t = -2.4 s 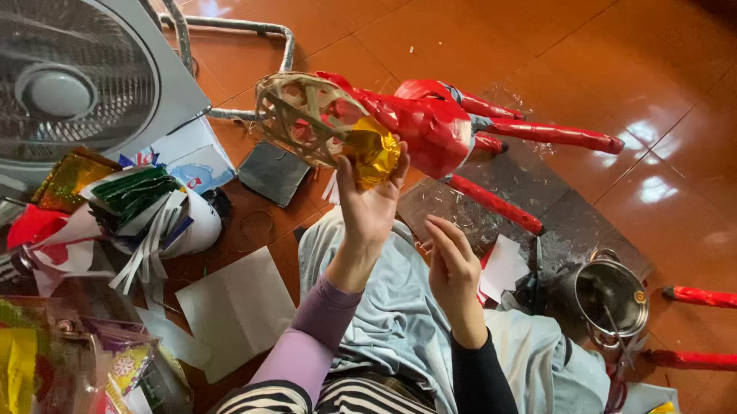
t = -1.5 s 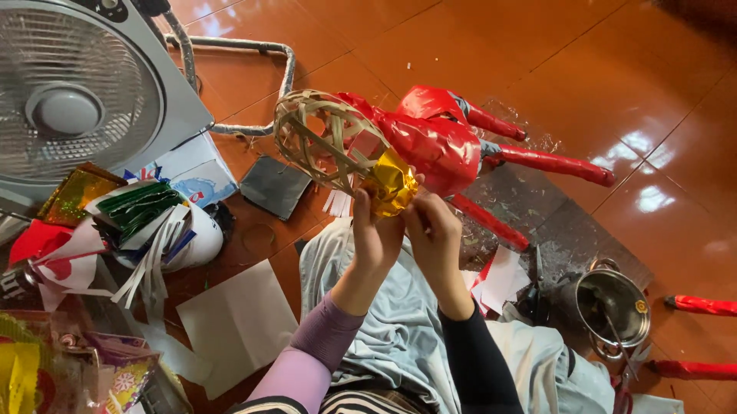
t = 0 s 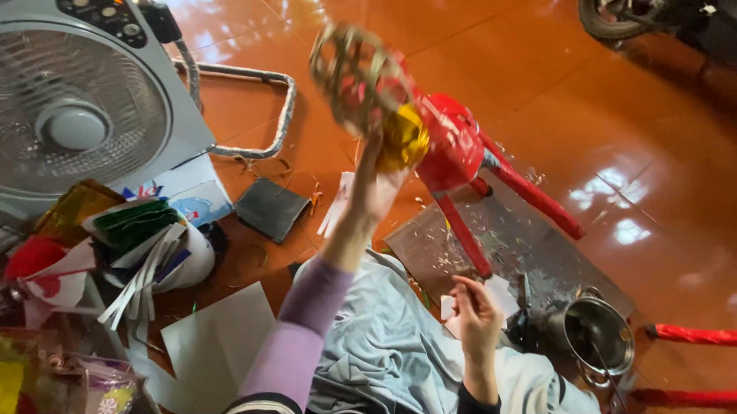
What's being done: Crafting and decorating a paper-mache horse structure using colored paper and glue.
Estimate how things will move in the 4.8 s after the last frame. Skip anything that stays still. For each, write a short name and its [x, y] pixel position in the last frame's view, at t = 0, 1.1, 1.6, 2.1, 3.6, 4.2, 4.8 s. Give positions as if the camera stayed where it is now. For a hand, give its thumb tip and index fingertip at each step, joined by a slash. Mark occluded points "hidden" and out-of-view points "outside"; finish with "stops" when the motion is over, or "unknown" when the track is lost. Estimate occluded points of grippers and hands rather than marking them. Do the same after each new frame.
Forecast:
red paper horse with bamboo head: [440, 140] [588, 145] [570, 156] [558, 180] stops
left hand: [374, 134]/[392, 114] [639, 169]/[609, 121] [638, 190]/[611, 128] [576, 154]/[600, 136] [402, 254]/[406, 250] [400, 244]/[403, 242] [397, 247]/[400, 244]
right hand: [460, 287]/[456, 279] [540, 219]/[570, 198] [570, 271]/[577, 259] [531, 296]/[528, 289] [507, 347]/[510, 342] [498, 346]/[501, 339] [495, 348]/[498, 340]

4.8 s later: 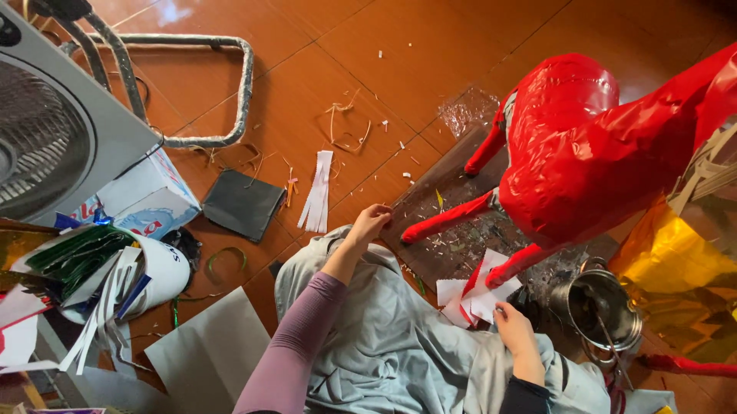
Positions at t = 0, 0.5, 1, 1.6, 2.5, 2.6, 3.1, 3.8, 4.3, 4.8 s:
red paper horse with bamboo head: [579, 159] [579, 159] [579, 159] [579, 159] [579, 159] [579, 159] [579, 159] [579, 159] [579, 159] [558, 148]
left hand: [390, 214]/[392, 210] [389, 212]/[392, 208] [387, 211]/[389, 208] [385, 207]/[388, 205] [386, 204]/[389, 201] [386, 204]/[388, 201] [386, 202]/[389, 200] [387, 199]/[390, 197] [396, 200]/[398, 198] [432, 225]/[435, 199]
right hand: [494, 309]/[497, 301] [493, 310]/[496, 302] [489, 309]/[492, 301] [488, 306]/[491, 298] [489, 304]/[493, 295] [489, 303]/[493, 295] [490, 302]/[494, 294] [490, 299]/[494, 291] [497, 292]/[501, 284] [502, 261]/[531, 239]

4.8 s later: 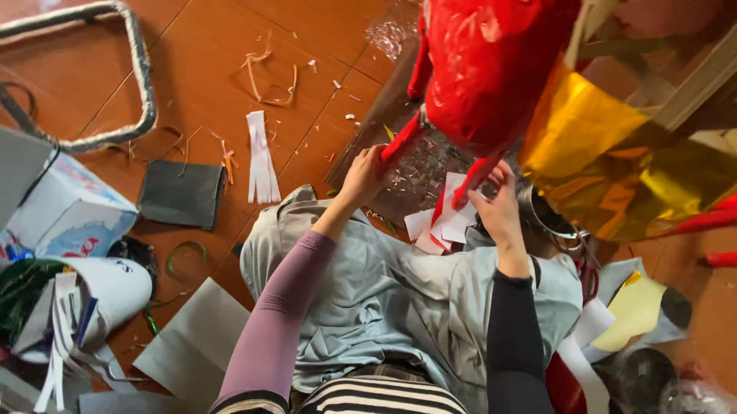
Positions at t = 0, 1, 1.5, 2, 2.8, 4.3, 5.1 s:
red paper horse with bamboo head: [493, 63] [475, 60] [680, 94] [674, 209] [638, 209] [493, 91] [594, 91]
left hand: [391, 174]/[386, 146] [382, 175]/[382, 159] [373, 157]/[350, 89] [304, 190]/[319, 147] [298, 237]/[317, 182] [404, 157]/[416, 122] [387, 182]/[370, 140]
right hand: [468, 192]/[493, 161] [496, 164]/[497, 156] [666, 230]/[650, 225] [682, 282]/[649, 278] [723, 291]/[716, 289] [504, 180]/[501, 161] [482, 111]/[486, 99]

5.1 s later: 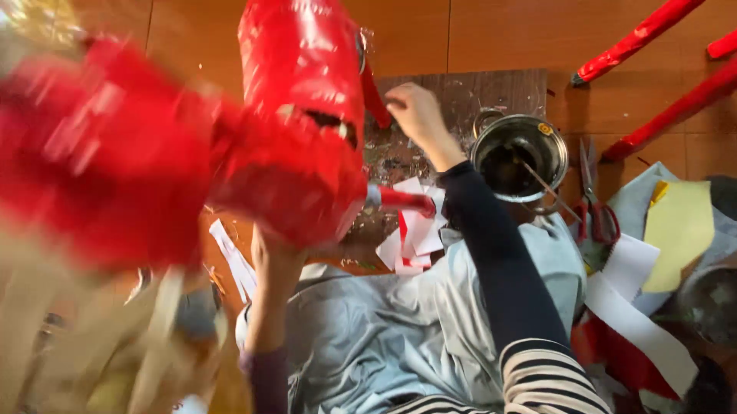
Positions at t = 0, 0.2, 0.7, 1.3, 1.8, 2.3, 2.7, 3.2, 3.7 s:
red paper horse with bamboo head: [294, 127] [329, 115] [330, 136] [270, 155] [306, 107] [268, 127] [278, 126] stops
left hand: [312, 232]/[279, 203] [312, 256]/[295, 233] [317, 247]/[307, 225] [305, 210]/[290, 189] [341, 226]/[334, 212] [336, 242]/[331, 240] [288, 263]/[285, 268] [264, 290]/[269, 290] [271, 318]/[272, 318]
right hand: [388, 106]/[386, 94] [380, 114]/[386, 70] [392, 90]/[389, 69] [432, 149]/[433, 132] [425, 243]/[421, 236] [411, 245]/[410, 237] [423, 245]/[422, 236] [431, 247]/[431, 236] [433, 247]/[433, 235]

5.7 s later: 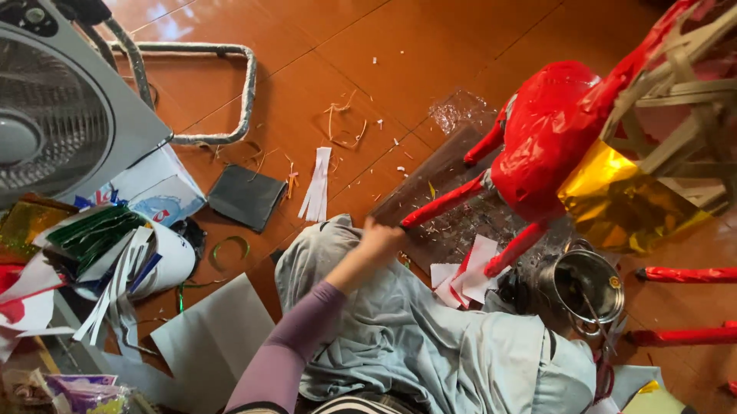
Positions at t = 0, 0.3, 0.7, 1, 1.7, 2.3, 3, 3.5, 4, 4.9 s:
folded white paper strip: outside outside outside outside outside [677, 369] [399, 302] [394, 305] [393, 306] [414, 266]
red-handled scissors: [606, 359] [606, 359] [606, 359] [606, 359] [606, 359] [606, 359] [606, 359] [591, 364] [593, 362] [542, 374]
left hand: [395, 246]/[394, 244] [451, 343]/[465, 316] [432, 412]/[461, 392] [428, 407]/[457, 389] [434, 406]/[463, 390] [467, 375]/[478, 370] [410, 283]/[420, 286] [406, 290]/[415, 285] [404, 295]/[415, 285] [419, 260]/[415, 212]

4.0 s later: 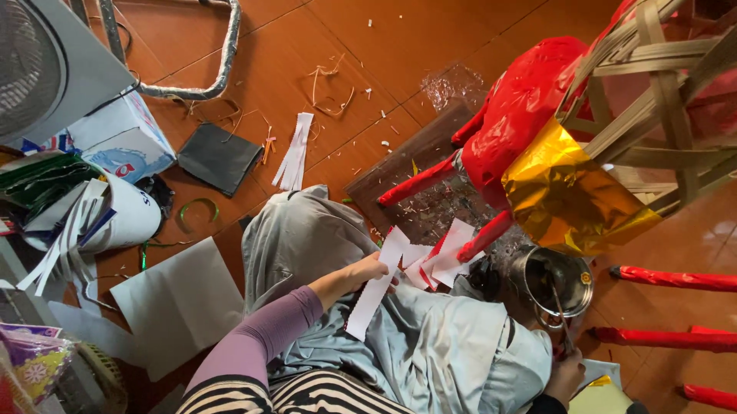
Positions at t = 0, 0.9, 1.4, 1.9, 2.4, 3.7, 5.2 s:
folded white paper strip: [377, 283] [397, 248] [362, 232] [364, 236] [365, 250] [372, 253] [331, 243]
red-handled scissors: [570, 345] [519, 357] [426, 298] [432, 296] [425, 293] [367, 307] [408, 284]
left hand: [389, 272]/[402, 261] [405, 241]/[405, 189] [370, 231]/[376, 175] [354, 245]/[392, 204] [356, 257]/[393, 220] [371, 222]/[401, 240] [338, 204]/[357, 215]
right hand: [554, 346]/[576, 350] [514, 343]/[520, 325] [427, 327]/[405, 290] [460, 317]/[401, 299] [444, 303]/[403, 297] [384, 319]/[378, 299] [415, 307]/[393, 290]

